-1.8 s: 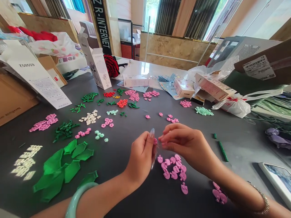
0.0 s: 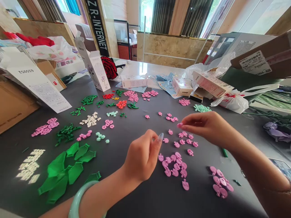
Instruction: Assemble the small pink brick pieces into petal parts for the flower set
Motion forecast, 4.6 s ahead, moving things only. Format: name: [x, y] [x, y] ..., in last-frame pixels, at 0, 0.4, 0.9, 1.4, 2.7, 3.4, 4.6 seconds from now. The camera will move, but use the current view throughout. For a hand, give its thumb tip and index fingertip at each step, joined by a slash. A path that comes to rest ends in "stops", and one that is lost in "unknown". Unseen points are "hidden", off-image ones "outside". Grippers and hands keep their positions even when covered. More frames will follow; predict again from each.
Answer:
small pink petal piece: [180, 125] [182, 137] hidden hidden hidden hidden hidden
left hand: [157, 139]/[157, 149] [160, 138]/[155, 151] [163, 142]/[156, 155] [164, 146]/[160, 155] [164, 145]/[158, 157] [164, 146]/[157, 158] [165, 147]/[158, 162]
right hand: [178, 127]/[179, 129] [181, 137]/[183, 141] [158, 107]/[155, 106] [134, 95]/[130, 97] [130, 100]/[130, 100] [135, 100]/[133, 101] [146, 107]/[144, 110]

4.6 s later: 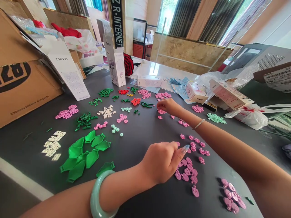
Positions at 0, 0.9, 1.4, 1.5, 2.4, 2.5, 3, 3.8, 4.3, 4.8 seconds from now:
small pink petal piece: hidden hidden hidden hidden hidden hidden hidden [171, 128] [169, 130] [171, 134]
left hand: [183, 149]/[173, 162] [183, 149]/[173, 162] [184, 150]/[173, 161] [183, 150]/[172, 161] [181, 146]/[171, 159] [180, 145]/[170, 159] [180, 143]/[171, 154] [167, 127]/[169, 146] [167, 129]/[170, 147] [174, 137]/[176, 148]
right hand: [160, 107]/[157, 110] [161, 108]/[157, 110] [158, 105]/[152, 108] [159, 107]/[155, 110] [162, 111]/[158, 113] [162, 116]/[158, 117] [166, 118]/[164, 121] [173, 132]/[171, 127] [173, 133]/[172, 133] [174, 136]/[175, 136]

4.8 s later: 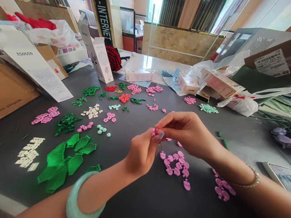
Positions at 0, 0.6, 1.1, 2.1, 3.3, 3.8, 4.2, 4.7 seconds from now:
small pink petal piece: [155, 131] [160, 139] [163, 142] [154, 132] [159, 130] stops
left hand: [158, 135]/[162, 145] [163, 143]/[165, 148] [168, 147]/[167, 151] [150, 129]/[149, 150] [157, 127]/[154, 147] [158, 127]/[156, 147] [157, 128]/[157, 146] [156, 130]/[160, 145]
right hand: [155, 134]/[158, 134] [159, 144]/[160, 140] [164, 147]/[166, 145] [157, 110]/[155, 112] [160, 128]/[159, 126] [161, 129]/[161, 128] [159, 130]/[159, 130] [160, 132]/[158, 136]

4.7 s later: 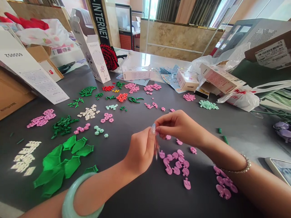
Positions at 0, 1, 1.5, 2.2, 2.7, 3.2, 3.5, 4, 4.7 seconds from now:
small pink petal piece: [156, 130] [156, 132] [156, 132] [153, 140] [149, 136] [144, 122] [144, 123] [143, 125] [142, 128]
left hand: [154, 129]/[158, 145] [152, 128]/[155, 146] [153, 127]/[154, 145] [148, 119]/[147, 144] [140, 114]/[143, 138] [149, 121]/[148, 138] [132, 115]/[139, 132] [144, 141]/[150, 152] [145, 120]/[152, 137]
right hand: [157, 132]/[155, 136] [155, 138]/[159, 133] [155, 136]/[159, 133] [168, 146]/[166, 149] [155, 142]/[153, 144] [155, 127]/[153, 126] [149, 128]/[145, 124] unknown

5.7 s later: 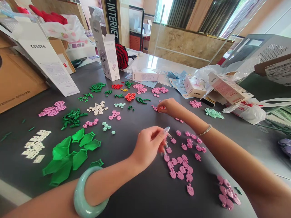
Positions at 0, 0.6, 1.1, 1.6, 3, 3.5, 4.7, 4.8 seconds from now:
small pink petal piece: hidden [165, 133] [165, 135] [165, 134] [170, 137] [174, 138] [174, 132] [174, 132]
left hand: [168, 130]/[168, 139] [172, 135]/[169, 139] [171, 136]/[168, 140] [172, 138]/[167, 139] [174, 143]/[170, 144] [178, 148]/[174, 147] [176, 138]/[175, 139] [176, 139]/[175, 139]
right hand: [160, 110]/[158, 113] [163, 115]/[161, 118] [162, 123]/[160, 125] [169, 128]/[165, 128] [171, 136]/[170, 140] [173, 137]/[172, 137] [174, 132]/[172, 132] [174, 132]/[172, 132]

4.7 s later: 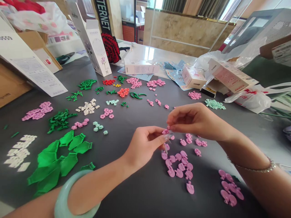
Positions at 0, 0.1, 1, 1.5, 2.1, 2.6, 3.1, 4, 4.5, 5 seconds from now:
small pink petal piece: [166, 131] [166, 132] [164, 133] [164, 134] hidden hidden hidden [177, 128] hidden hidden
left hand: [172, 136]/[171, 137] [172, 136]/[171, 137] [173, 139]/[170, 136] [166, 138]/[168, 142] [166, 138]/[165, 147] [152, 140]/[151, 149] [155, 138]/[148, 150] [163, 140]/[153, 152] [167, 141]/[160, 144] [172, 144]/[171, 161]
right hand: [170, 129]/[168, 129] [169, 130]/[167, 129] [170, 131]/[166, 135] [168, 133]/[166, 136] [166, 109]/[165, 110] [161, 106]/[158, 106] [166, 108]/[162, 110] [179, 127]/[180, 134] [175, 134]/[174, 141] [178, 147]/[181, 148]

